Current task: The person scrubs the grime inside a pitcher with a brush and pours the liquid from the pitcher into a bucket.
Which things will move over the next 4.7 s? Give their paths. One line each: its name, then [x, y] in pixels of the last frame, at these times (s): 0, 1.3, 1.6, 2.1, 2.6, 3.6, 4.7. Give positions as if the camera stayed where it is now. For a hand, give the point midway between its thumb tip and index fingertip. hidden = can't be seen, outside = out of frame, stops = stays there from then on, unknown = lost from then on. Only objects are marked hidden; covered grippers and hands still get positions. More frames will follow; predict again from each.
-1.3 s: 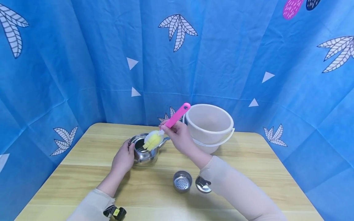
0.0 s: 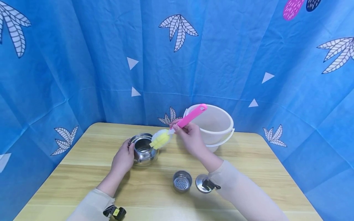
pink-handled sponge brush: [176, 127] [202, 129] [208, 129] [228, 126] [244, 125] [275, 127] [269, 133]
right hand: [170, 125] [193, 129] [199, 129] [219, 124] [236, 123] [263, 125] [262, 131]

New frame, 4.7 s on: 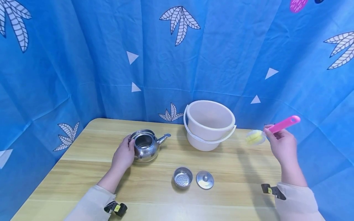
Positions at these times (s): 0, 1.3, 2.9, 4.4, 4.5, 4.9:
pink-handled sponge brush: [272, 130] [258, 135] hidden [242, 154] stops
right hand: [265, 128] [253, 135] unknown

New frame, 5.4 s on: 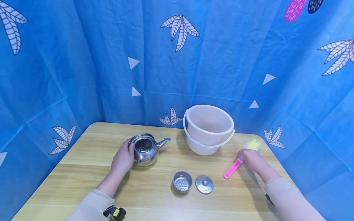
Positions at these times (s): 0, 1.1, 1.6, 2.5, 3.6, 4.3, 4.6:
right hand: [239, 159] [237, 153] [232, 153] [216, 151] [190, 146] [176, 144] [172, 143]

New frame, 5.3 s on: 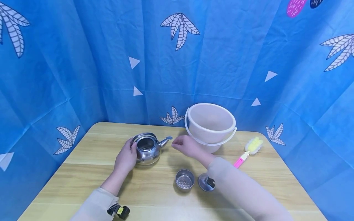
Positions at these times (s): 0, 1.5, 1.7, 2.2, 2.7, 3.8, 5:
stainless steel teapot pitcher: hidden [148, 149] [148, 149] [148, 149] [148, 149] [151, 145] [159, 127]
right hand: [169, 145] [162, 144] [161, 144] [158, 146] [158, 145] [162, 141] [172, 123]

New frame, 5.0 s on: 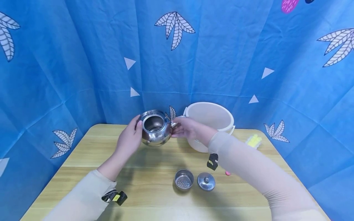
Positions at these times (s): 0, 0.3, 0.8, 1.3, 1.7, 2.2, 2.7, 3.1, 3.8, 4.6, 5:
stainless steel teapot pitcher: [155, 128] [160, 124] [168, 114] [177, 109] [183, 105] [192, 103] [198, 102] [201, 104] [205, 106] [206, 109] [207, 110]
right hand: [169, 124] [174, 120] [182, 112] [189, 107] [196, 103] [205, 102] [212, 101] [215, 103] [219, 105] [220, 109] [220, 110]

